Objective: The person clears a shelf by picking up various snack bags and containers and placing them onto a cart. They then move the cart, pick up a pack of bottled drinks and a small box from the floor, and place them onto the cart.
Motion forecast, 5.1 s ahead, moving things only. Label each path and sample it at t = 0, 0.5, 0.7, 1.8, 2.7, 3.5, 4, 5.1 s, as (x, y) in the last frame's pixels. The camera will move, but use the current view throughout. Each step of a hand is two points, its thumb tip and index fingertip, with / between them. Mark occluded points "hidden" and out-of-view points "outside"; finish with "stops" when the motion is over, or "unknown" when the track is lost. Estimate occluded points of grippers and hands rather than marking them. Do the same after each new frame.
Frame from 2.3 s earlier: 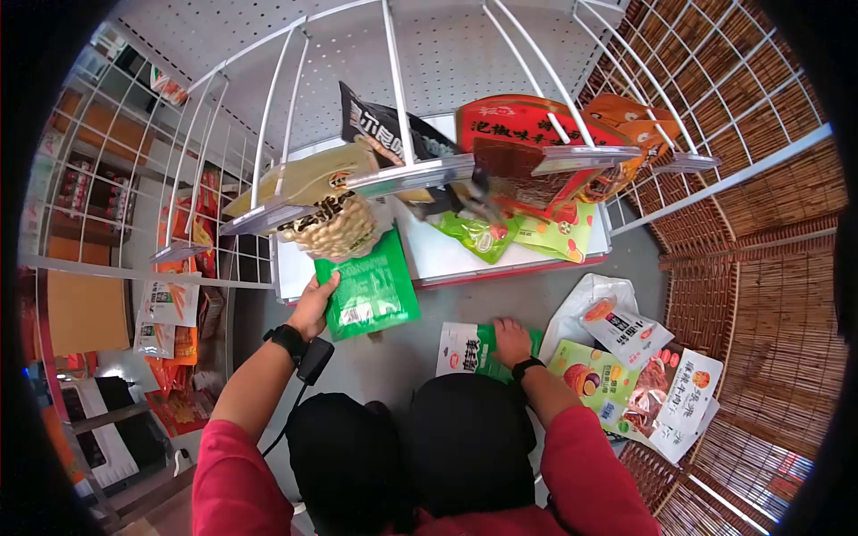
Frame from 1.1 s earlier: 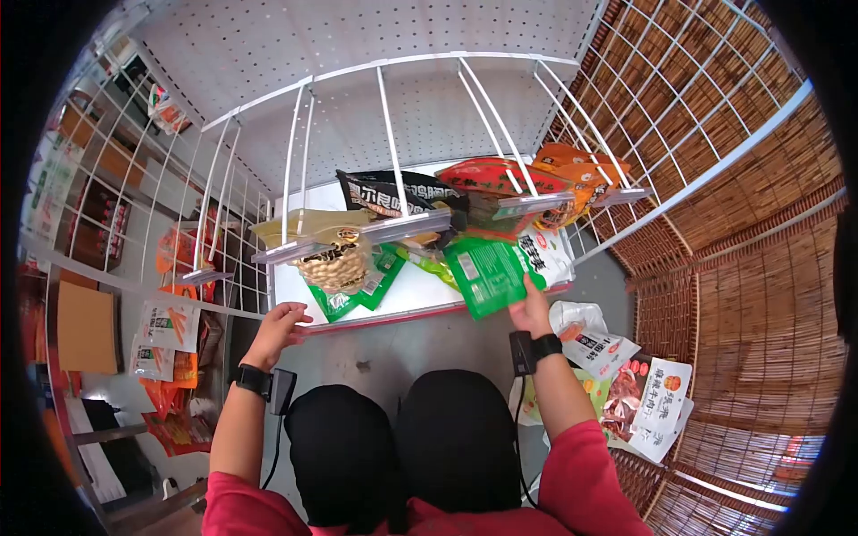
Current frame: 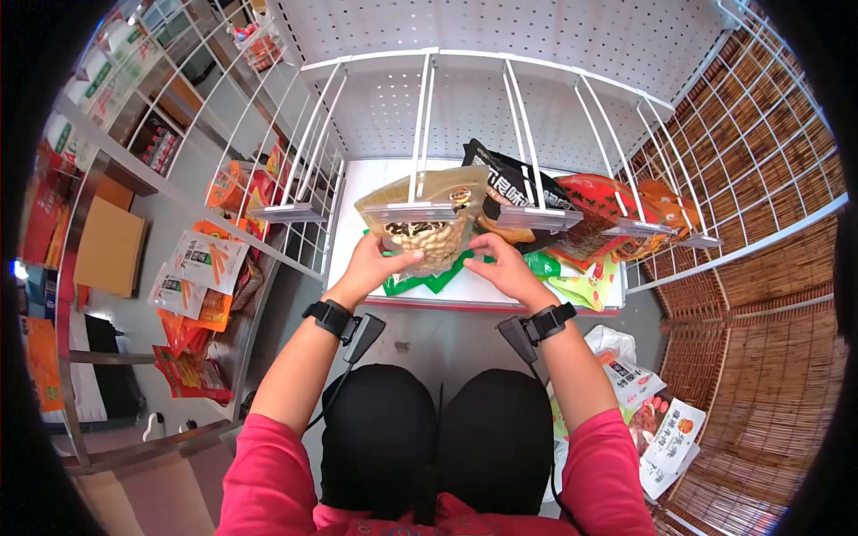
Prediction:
clear and tan peanut bag: (424, 222) (420, 270) (403, 280) (357, 231) (376, 226) stops
clear and tan peanut bag: hidden (421, 195) (421, 195) (410, 287) (417, 254) (414, 220) stops
black Orleans chicken breast pouch: (512, 204) (512, 204) (512, 204) (512, 204) (512, 204) (495, 232) (452, 277) (472, 165)
black pepper chicken breast pouch: hidden hidden hidden hidden (517, 167) (517, 167) (517, 167) (518, 258)
left hand: (419, 257)/(413, 233) (408, 299)/(413, 268) (392, 310)/(392, 280) (375, 272)/(366, 256) (395, 275)/(400, 273) (420, 266)/(409, 227) (429, 284)/(433, 270) (456, 287)/(464, 253)
right hand: (467, 267)/(471, 239) (469, 289)/(462, 268) (473, 275)/(471, 243) (449, 300)/(438, 272) (513, 276)/(520, 261) (518, 264)/(516, 261) (527, 276)/(535, 246) (534, 301)/(527, 299)

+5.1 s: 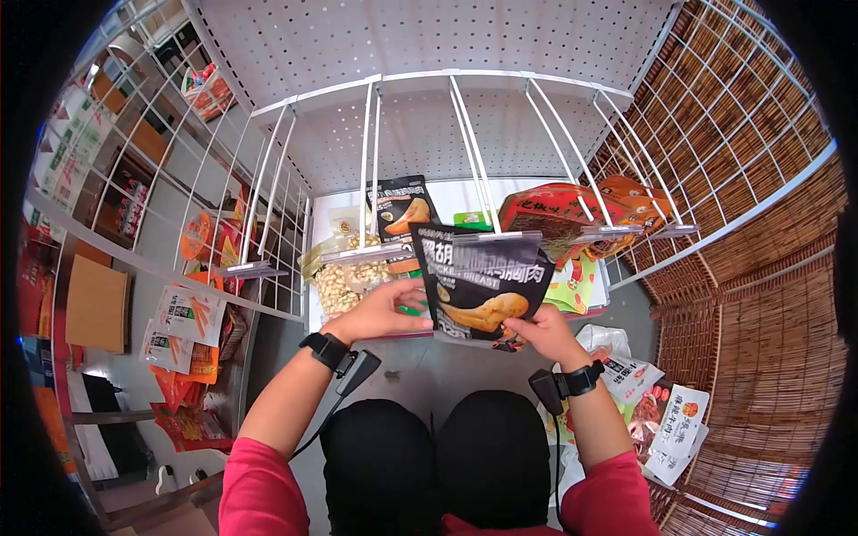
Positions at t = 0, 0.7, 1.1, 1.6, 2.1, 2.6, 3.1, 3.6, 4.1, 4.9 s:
black pepper chicken breast pouch: (480, 285) (405, 271) (405, 250) (405, 250) (405, 250) (405, 250) hidden hidden hidden hidden
red spicy snack packet: (556, 221) (550, 225) (553, 228) (565, 237) (551, 263) (490, 314) (417, 263) (394, 232) stops
red spicy snack packet: hidden hidden hidden hidden (561, 204) (561, 204) (553, 220) (549, 297) (472, 315) (424, 257)
left hand: (426, 319)/(431, 283) (375, 272)/(381, 274) (377, 283)/(380, 282) (391, 290)/(391, 289) (417, 302)/(417, 295) (451, 335)/(458, 313) (387, 263)/(389, 266) (407, 305)/(409, 288) (445, 320)/(442, 324) (414, 293)/(414, 282)
right hand: (508, 321)/(501, 319) (563, 257)/(593, 240) (552, 266)/(560, 257) (577, 291)/(578, 291) (563, 311)/(564, 303) (526, 337)/(525, 335) (561, 254)/(585, 238) (567, 314)/(564, 302) (560, 311)/(564, 289) (605, 252)/(614, 244)

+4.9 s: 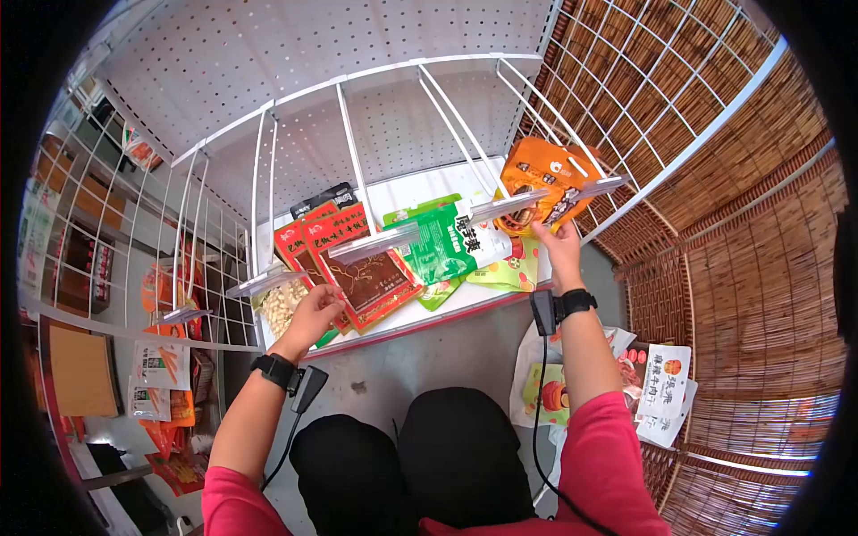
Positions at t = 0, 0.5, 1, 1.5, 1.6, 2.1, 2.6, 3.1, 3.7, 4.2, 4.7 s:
orange snack pouch: (547, 186) (554, 239) (440, 267) (427, 276) stops
orange snack pouch: hidden (542, 177) (542, 177) (544, 172) (544, 172) (552, 229) (456, 264) (449, 242) stops
left hand: (341, 305)/(341, 295) (346, 310)/(350, 306) (348, 311)/(352, 309) (344, 317)/(347, 314) (345, 318)/(347, 315) (335, 322)/(339, 319) (328, 320)/(332, 317) (306, 333)/(310, 334) (256, 468)/(269, 473) unknown
right hand: (534, 224)/(545, 214) (539, 276)/(533, 265) (463, 287)/(454, 291) (552, 183)/(568, 174) (548, 179)/(563, 167) (562, 247)/(559, 230) (492, 262)/(476, 265) (512, 324)/(504, 326) (605, 466)/(601, 460) (711, 507)/(714, 495) outside

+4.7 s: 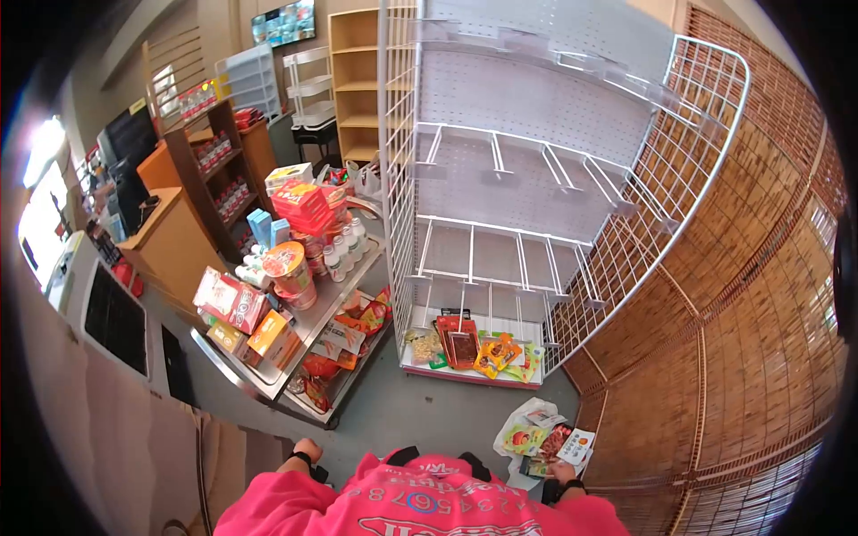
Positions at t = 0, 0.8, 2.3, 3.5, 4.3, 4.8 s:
left hand: (318, 448)/(315, 450) (339, 459)/(338, 459) (233, 382)/(237, 381) (213, 427)/(206, 420) (213, 363)/(232, 366) (221, 357)/(236, 360)
right hand: (549, 464)/(546, 470) (546, 438)/(543, 441) (498, 469)/(497, 470) (422, 466)/(421, 466) (418, 440)/(419, 442) (416, 444)/(416, 446)

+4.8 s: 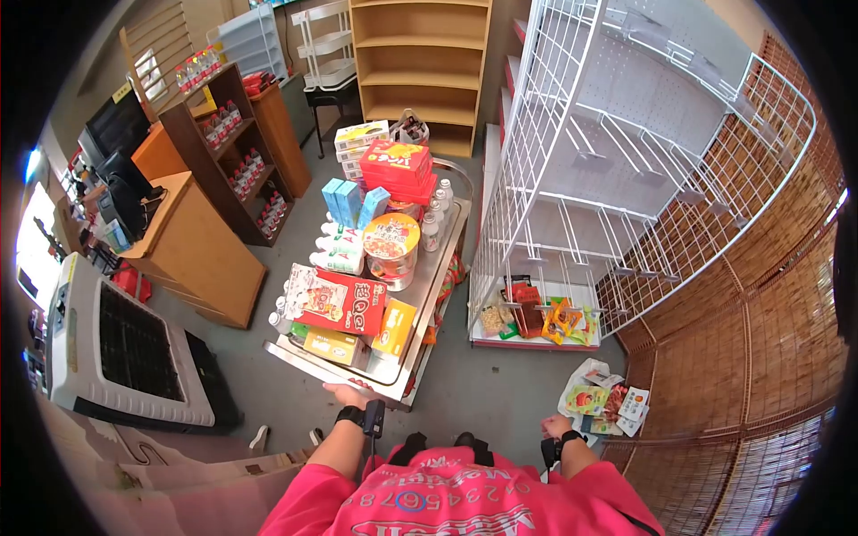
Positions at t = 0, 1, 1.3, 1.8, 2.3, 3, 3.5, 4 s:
steel cart loaded with snacks: (379, 279) (376, 279) (374, 278) (381, 269) (378, 260) stops
left hand: (324, 383)/(348, 383) (331, 362)/(355, 362) (332, 362)/(356, 362) (331, 359)/(353, 353) (288, 331)/(301, 338) (288, 322)/(300, 329) stops
right hand: (544, 423)/(541, 425) (532, 441)/(532, 442) (521, 430)/(522, 433) (408, 345)/(416, 349) (408, 345)/(414, 356) (404, 339)/(411, 350) stops

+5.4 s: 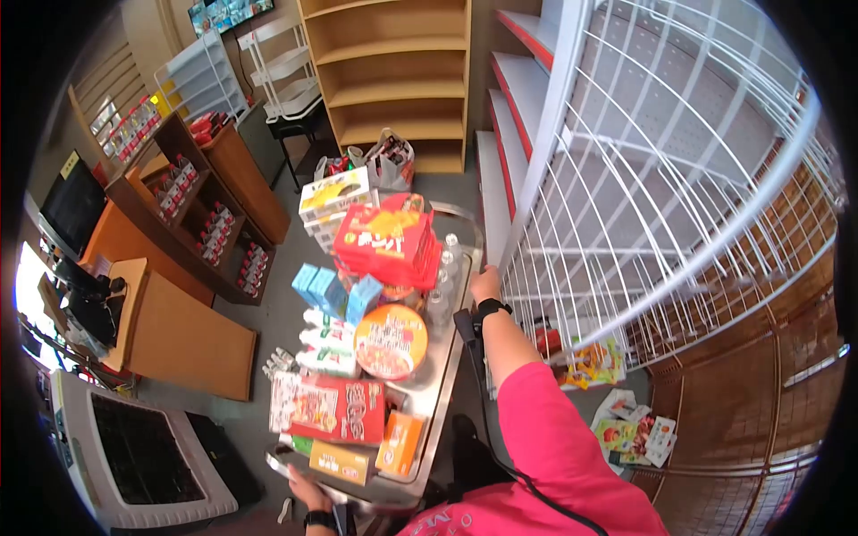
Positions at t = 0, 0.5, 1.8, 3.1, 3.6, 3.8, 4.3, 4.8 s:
steel cart loaded with snacks: (382, 348) (387, 327) (384, 322) (383, 316) (380, 317) (381, 318) (377, 319) (371, 324)
left hand: (287, 466)/(297, 469) (290, 464)/(311, 472) (297, 468)/(317, 475) (303, 470)/(307, 468) (301, 468)/(311, 467) (300, 465)/(312, 464) (296, 463)/(315, 465) (299, 471)/(318, 472)
right hand: (476, 272)/(487, 267) (467, 214)/(468, 212) (454, 218)/(458, 216) (456, 211)/(461, 208) stops

